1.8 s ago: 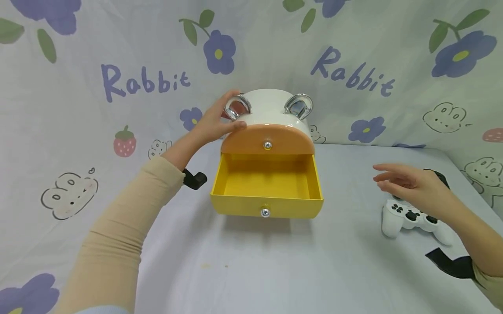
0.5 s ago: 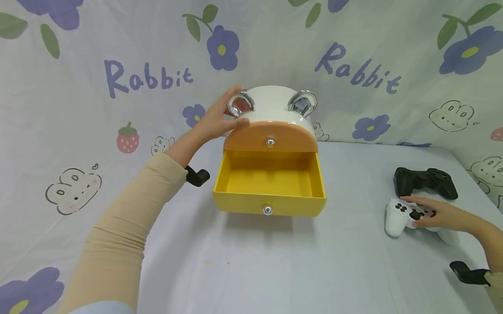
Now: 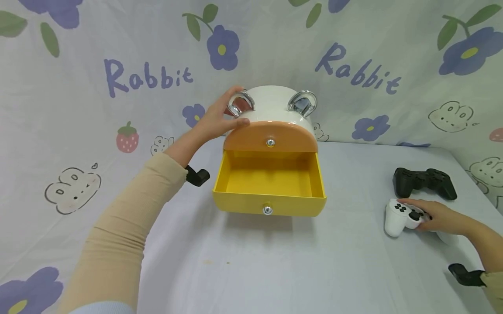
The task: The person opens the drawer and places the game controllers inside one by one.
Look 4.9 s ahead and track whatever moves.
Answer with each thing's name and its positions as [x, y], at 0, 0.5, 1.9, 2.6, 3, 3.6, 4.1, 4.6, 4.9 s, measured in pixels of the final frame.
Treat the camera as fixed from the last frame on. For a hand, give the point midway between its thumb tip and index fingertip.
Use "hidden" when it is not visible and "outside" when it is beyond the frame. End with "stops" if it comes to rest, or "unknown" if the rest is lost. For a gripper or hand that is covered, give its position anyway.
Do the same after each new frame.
white game controller: [420, 216] [419, 216] [410, 187] [395, 170] [382, 164] [351, 156] [320, 156] [298, 159] [287, 162]
right hand: [400, 216] [402, 216] [392, 185] [377, 169] [363, 161] [332, 155] [302, 156] [280, 159] [268, 162]

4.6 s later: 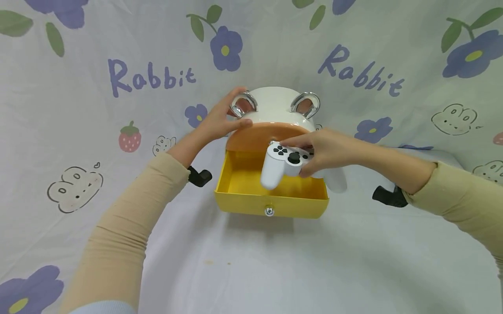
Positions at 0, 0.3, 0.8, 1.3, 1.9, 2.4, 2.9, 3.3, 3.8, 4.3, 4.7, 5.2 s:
white game controller: [301, 160] [290, 164] [281, 170] [276, 176] [272, 178] [273, 177] [272, 175] stops
right hand: [283, 160] [271, 163] [263, 168] [256, 175] [253, 177] [252, 177] [252, 175] [252, 175] [260, 174] [264, 175] [264, 203] [262, 218]

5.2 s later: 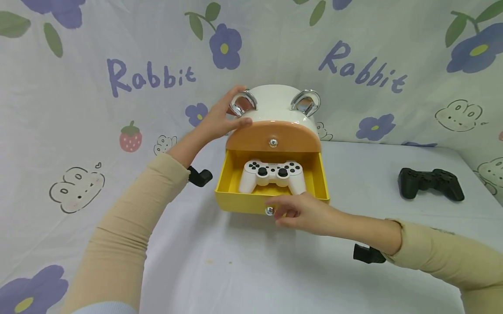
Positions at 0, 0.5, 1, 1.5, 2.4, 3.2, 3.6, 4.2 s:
yellow drawer: [271, 193] [271, 193] [272, 192] [272, 183] [272, 167] [273, 162] stops
right hand: [262, 217] [259, 218] [258, 215] [258, 202] [259, 180] [259, 167] [260, 167] [260, 173]

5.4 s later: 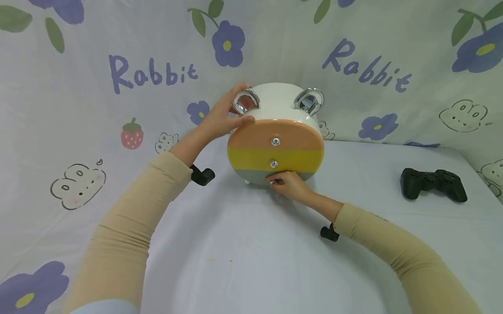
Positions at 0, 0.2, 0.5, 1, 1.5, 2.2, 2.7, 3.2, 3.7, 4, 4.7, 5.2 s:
gray-green drawer: [272, 180] [272, 179] [272, 180] [272, 179] [273, 181] [272, 188] [272, 192] [273, 194] [273, 196] [273, 200] [271, 207] [271, 206]
right hand: [261, 184] [261, 185] [261, 185] [261, 186] [260, 191] [259, 204] [258, 216] [259, 220] [258, 227] [258, 233] [258, 246] [258, 248]

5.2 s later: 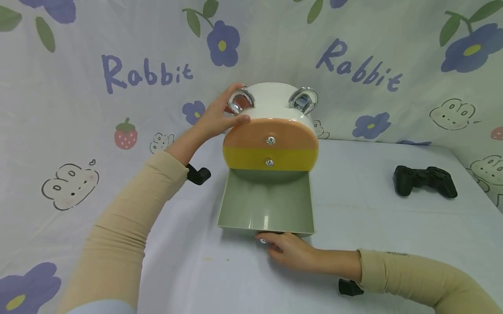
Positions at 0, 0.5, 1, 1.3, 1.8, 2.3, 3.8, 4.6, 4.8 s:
black game controller: [425, 179] [425, 179] [425, 179] [425, 179] [425, 179] [425, 179] [412, 183] [400, 186] [395, 183]
right hand: [254, 246] [264, 245] [307, 194] [351, 158] [423, 124] [432, 147] [401, 180] [389, 185] [386, 182]

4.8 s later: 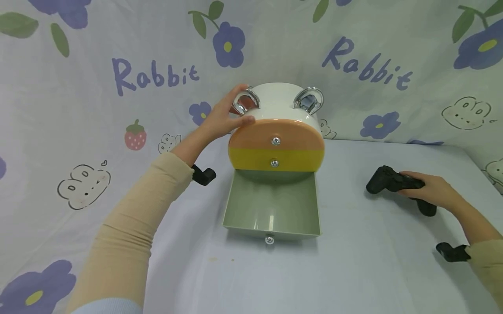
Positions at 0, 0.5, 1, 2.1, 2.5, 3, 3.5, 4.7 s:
black game controller: [402, 185] [392, 178] [385, 174] [340, 175] [319, 180] [295, 182] [280, 184] [273, 191]
right hand: [395, 183] [387, 175] [380, 171] [336, 172] [313, 178] [288, 183] [271, 187] [263, 191]

